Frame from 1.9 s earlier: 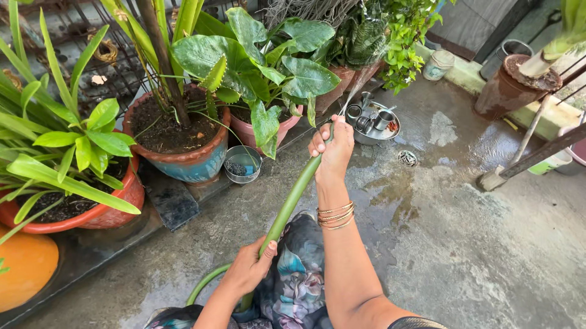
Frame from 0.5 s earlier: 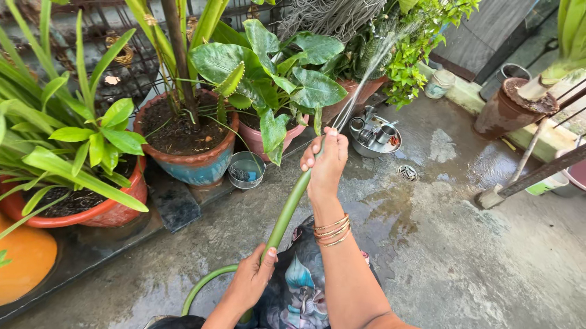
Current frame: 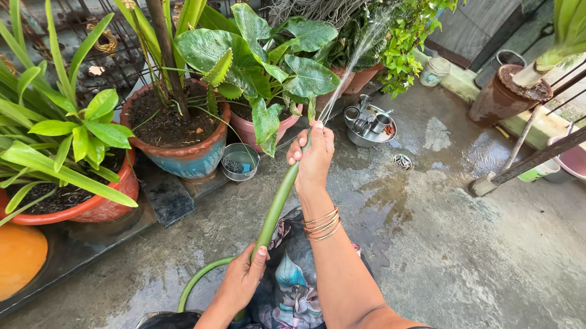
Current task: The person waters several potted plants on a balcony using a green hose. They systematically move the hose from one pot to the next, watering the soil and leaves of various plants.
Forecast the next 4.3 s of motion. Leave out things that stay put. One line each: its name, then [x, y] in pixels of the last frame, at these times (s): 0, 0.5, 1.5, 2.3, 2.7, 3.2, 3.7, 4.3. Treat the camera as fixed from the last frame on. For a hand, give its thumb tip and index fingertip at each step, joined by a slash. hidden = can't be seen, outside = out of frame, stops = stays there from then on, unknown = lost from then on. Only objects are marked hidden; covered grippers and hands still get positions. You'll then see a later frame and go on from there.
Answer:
green garden hose: [274, 214] [267, 221] stops

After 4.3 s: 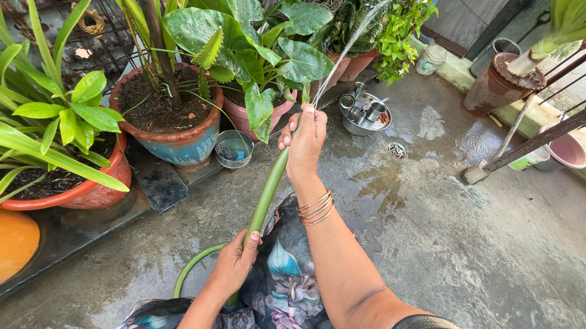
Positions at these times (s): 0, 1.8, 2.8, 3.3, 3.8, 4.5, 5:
green garden hose: [263, 205] [261, 204] [264, 204] [248, 198] [270, 201] [256, 206] [240, 212]
left hand: [256, 234]/[258, 246] [255, 234]/[258, 245] [255, 237]/[258, 247] [277, 219]/[277, 223] unknown
right hand: [311, 107]/[303, 111] [310, 107]/[301, 111] [307, 107]/[300, 110] [275, 126]/[273, 133] [290, 116]/[288, 123] [305, 113]/[298, 119] [286, 116]/[278, 118]

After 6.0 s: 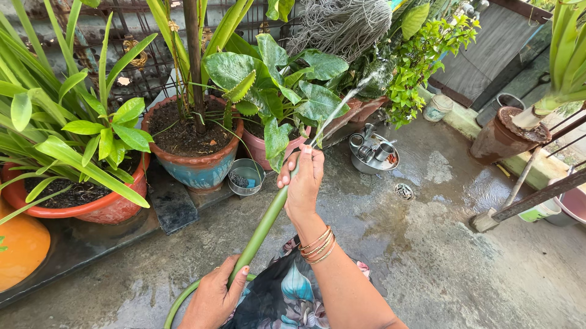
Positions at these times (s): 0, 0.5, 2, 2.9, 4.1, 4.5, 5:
green garden hose: [261, 231] [264, 234] [262, 251] [260, 258] [265, 248] [271, 250] [256, 259]
left hand: [246, 269]/[244, 257] [250, 275]/[247, 264] [263, 297]/[252, 276] [264, 304]/[254, 282] [262, 293]/[251, 269] [266, 293]/[256, 271] [262, 307]/[249, 281]
right hand: [309, 149]/[301, 151] [288, 150]/[285, 155] [236, 173]/[240, 180] [220, 186]/[227, 191] [255, 172]/[262, 177] [264, 173]/[270, 179] [214, 188]/[222, 192]

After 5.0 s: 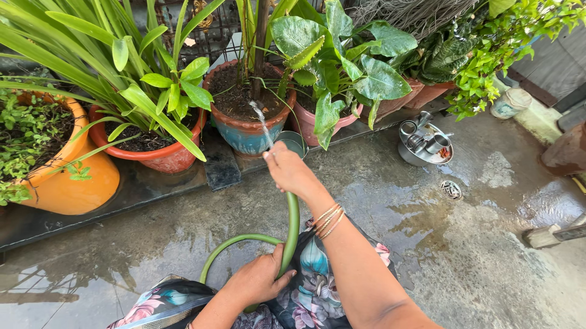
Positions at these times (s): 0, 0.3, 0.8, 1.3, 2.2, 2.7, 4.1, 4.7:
green garden hose: [294, 228] [288, 233] [303, 222] [310, 216] [290, 231] [295, 229] [286, 234] [286, 231]
left hand: [292, 274]/[283, 248] [290, 277]/[281, 252] [294, 264]/[288, 239] [300, 255]/[293, 233] [290, 279]/[279, 251] [289, 273]/[281, 248] [290, 281]/[278, 254] [283, 279]/[276, 254]
right hand: [265, 152]/[271, 158] [244, 163]/[251, 165] [302, 143]/[307, 150] [323, 136]/[327, 144] [249, 163]/[257, 167] [274, 154]/[282, 160] [243, 167]/[253, 171] [254, 159]/[263, 164]

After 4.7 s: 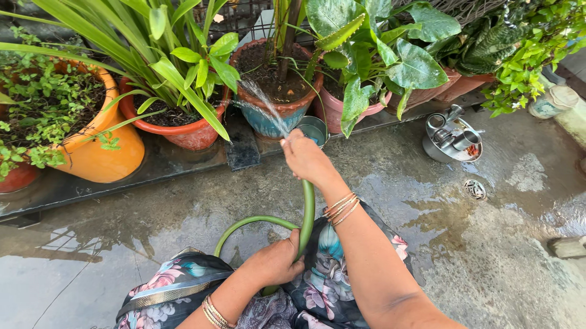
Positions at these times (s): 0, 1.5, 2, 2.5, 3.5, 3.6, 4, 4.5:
green garden hose: [309, 216] [318, 212] [301, 222] [307, 220] [362, 204] [368, 201] [383, 203] [374, 187]
left hand: [302, 262]/[296, 237] [311, 259]/[300, 237] [303, 271]/[290, 240] [304, 268]/[297, 240] [328, 250]/[327, 238] [327, 251]/[325, 237] [320, 234]/[314, 229] [320, 210]/[311, 207]
right hand: [282, 140]/[290, 146] [312, 136]/[320, 144] [256, 151]/[265, 155] [263, 148]/[271, 148] [432, 121]/[424, 126] [459, 126]/[450, 125] [504, 143]/[492, 140] [497, 152]/[490, 153]

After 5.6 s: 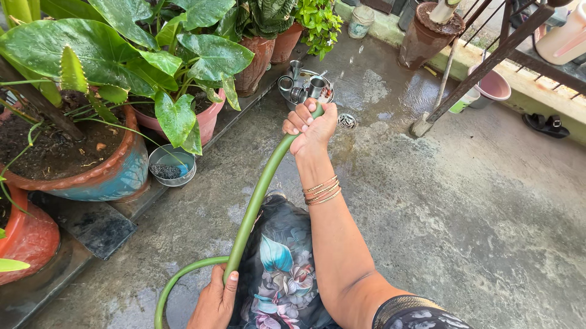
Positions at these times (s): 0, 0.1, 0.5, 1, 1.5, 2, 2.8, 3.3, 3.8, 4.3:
green garden hose: [255, 202] [255, 202] [251, 203] [252, 205] [252, 206] [248, 206] [244, 204] stops
left hand: [233, 273]/[230, 265] [233, 273]/[230, 266] [233, 274]/[230, 265] [238, 278]/[232, 269] [238, 279]/[232, 270] [235, 279]/[230, 270] [230, 279]/[223, 271] [225, 278]/[220, 269] stops

